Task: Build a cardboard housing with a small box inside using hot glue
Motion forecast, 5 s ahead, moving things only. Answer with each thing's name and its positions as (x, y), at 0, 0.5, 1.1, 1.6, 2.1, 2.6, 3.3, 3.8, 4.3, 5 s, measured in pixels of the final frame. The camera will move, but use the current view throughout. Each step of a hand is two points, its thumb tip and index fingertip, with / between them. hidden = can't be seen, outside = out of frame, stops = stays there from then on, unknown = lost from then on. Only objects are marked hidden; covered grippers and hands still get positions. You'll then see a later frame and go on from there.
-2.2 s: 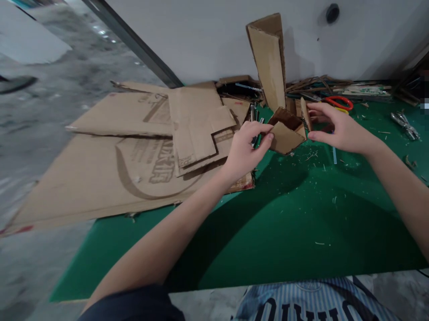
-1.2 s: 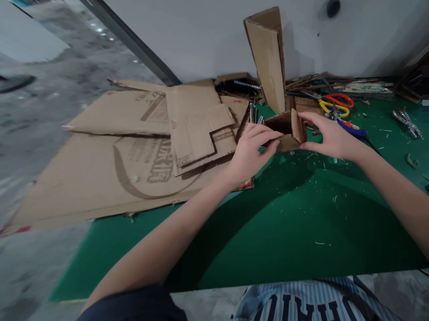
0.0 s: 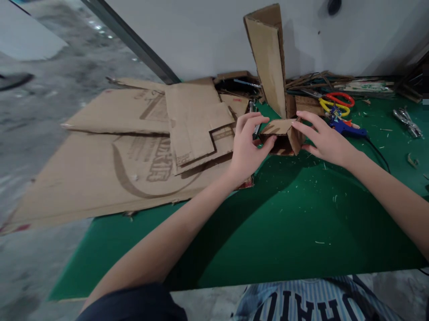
small cardboard box: (282, 136) (282, 139) (283, 140) (282, 140) (281, 138) (277, 134) (278, 127) (288, 137) (286, 143) (289, 148)
left hand: (272, 138)/(269, 123) (271, 140)/(276, 140) (272, 141)/(276, 142) (271, 141)/(275, 142) (270, 142)/(273, 137) (263, 131)/(256, 110) (277, 164)/(247, 92) (285, 168)/(273, 107) (283, 165)/(276, 122) (287, 167)/(283, 128)
right hand: (306, 144)/(289, 124) (304, 143)/(286, 133) (303, 146)/(285, 137) (304, 145)/(285, 137) (306, 143)/(283, 133) (303, 149)/(278, 139) (296, 154)/(299, 105) (291, 165)/(288, 113) (294, 157)/(282, 128) (297, 162)/(283, 126)

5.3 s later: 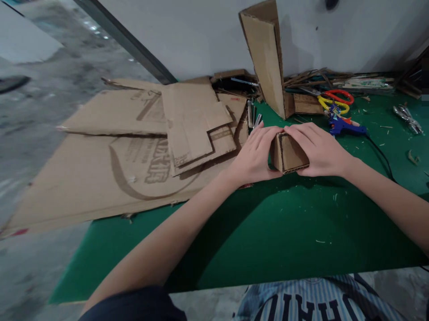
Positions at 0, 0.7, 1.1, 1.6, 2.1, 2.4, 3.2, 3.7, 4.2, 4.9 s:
small cardboard box: (289, 152) (289, 141) (278, 130) (282, 135) (286, 136) (285, 137) (269, 120) (271, 124) (274, 126) (256, 111)
blue hot glue gun: (345, 125) (345, 125) (345, 125) (345, 125) (345, 125) (345, 125) (340, 124) (356, 115) (374, 128) (374, 128)
left hand: (283, 170)/(285, 131) (290, 167)/(281, 118) (274, 129)/(282, 132) (279, 135)/(285, 137) (289, 154)/(276, 126) (290, 155)/(275, 126) (283, 149)/(248, 106) (285, 154)/(251, 109) (285, 158)/(251, 110) (264, 143)/(233, 104)
right hand: (296, 167)/(279, 131) (292, 163)/(287, 109) (291, 137)/(294, 110) (293, 144)/(290, 109) (289, 148)/(292, 115) (290, 156)/(291, 113) (352, 131)/(346, 119) (365, 123)/(367, 112) (369, 110)/(371, 112) unknown

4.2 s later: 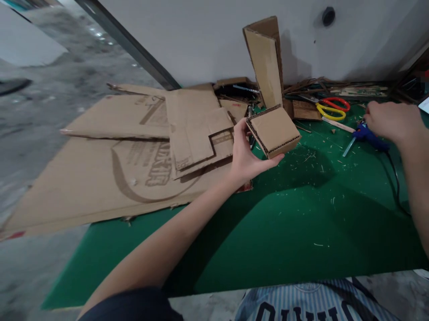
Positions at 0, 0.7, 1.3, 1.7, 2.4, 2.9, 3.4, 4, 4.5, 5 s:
small cardboard box: (273, 132) (257, 118) (266, 127) (274, 136) (274, 137) (282, 140) (283, 141) (285, 143) (278, 137) (270, 131)
red and yellow scissors: (325, 106) (325, 106) (325, 106) (325, 106) (325, 106) (325, 106) (321, 104) (334, 96) (342, 104) (320, 143)
left hand: (284, 162)/(252, 117) (264, 148)/(235, 112) (267, 134)/(253, 124) (271, 141)/(267, 127) (269, 145)/(270, 128) (285, 155)/(270, 125) (286, 163)/(268, 124) (287, 165)/(270, 124) (281, 154)/(266, 120) (271, 160)/(257, 113)

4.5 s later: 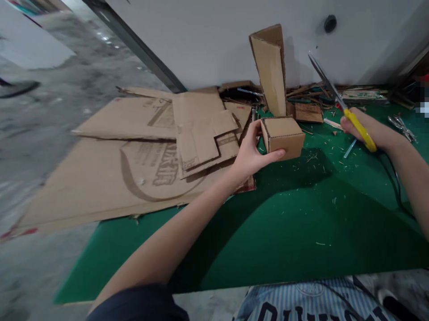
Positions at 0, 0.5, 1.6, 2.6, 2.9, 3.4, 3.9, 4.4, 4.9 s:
small cardboard box: (282, 138) (275, 133) (278, 141) (277, 141) (277, 141) (279, 143) (280, 144) (282, 147) (283, 149)
red and yellow scissors: (345, 108) (323, 144) (320, 150) (319, 151) (320, 151) (321, 153) stops
left hand: (285, 154)/(270, 122) (276, 160)/(262, 115) (275, 161)/(269, 121) (274, 161)/(269, 122) (275, 161)/(270, 124) (277, 162)/(272, 126) (280, 162)/(274, 127) (283, 161)/(276, 129) (284, 164)/(278, 132)
right hand: (337, 121)/(345, 126) (322, 157)/(330, 141) (318, 164)/(327, 147) (317, 168)/(326, 150) (317, 166)/(326, 149) (317, 165)/(328, 151) (317, 168)/(329, 153) (317, 165)/(328, 152) (317, 171)/(328, 154)

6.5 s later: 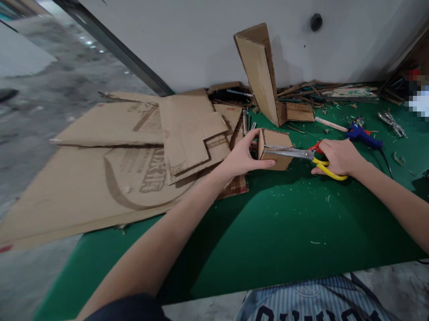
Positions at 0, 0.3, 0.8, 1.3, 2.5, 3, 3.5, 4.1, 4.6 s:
small cardboard box: (276, 149) (275, 149) (276, 149) (266, 130) (265, 137) (266, 138) (267, 140) stops
red and yellow scissors: (310, 155) (310, 153) (308, 154) (318, 140) (309, 149) stops
left hand: (277, 163)/(271, 133) (277, 161)/(269, 130) (277, 160)/(270, 129) (272, 158)/(249, 110) (266, 154)/(256, 114) (267, 153)/(257, 115) (268, 154)/(259, 118) stops
right hand: (308, 169)/(321, 154) (306, 165)/(321, 153) (304, 164)/(319, 155) (309, 153)/(328, 153) (306, 162)/(319, 149) stops

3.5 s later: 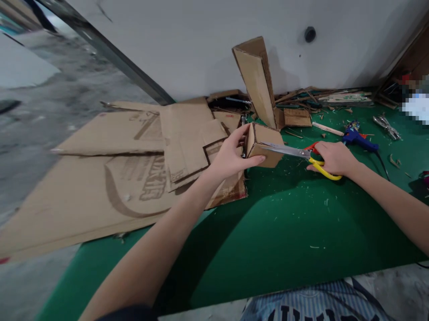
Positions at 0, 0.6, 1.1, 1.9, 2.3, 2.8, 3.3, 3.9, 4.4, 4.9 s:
small cardboard box: (265, 145) (265, 146) (265, 147) (266, 149) (267, 150) (268, 150) (270, 150) (268, 147) (261, 140) (258, 139)
left hand: (267, 159)/(257, 124) (266, 159)/(257, 125) (265, 160)/(257, 127) (267, 160)/(259, 128) (267, 162)/(261, 130) (267, 162)/(261, 130) (267, 163)/(261, 130) (269, 160)/(260, 127) (267, 153)/(247, 121) (269, 151)/(244, 124)

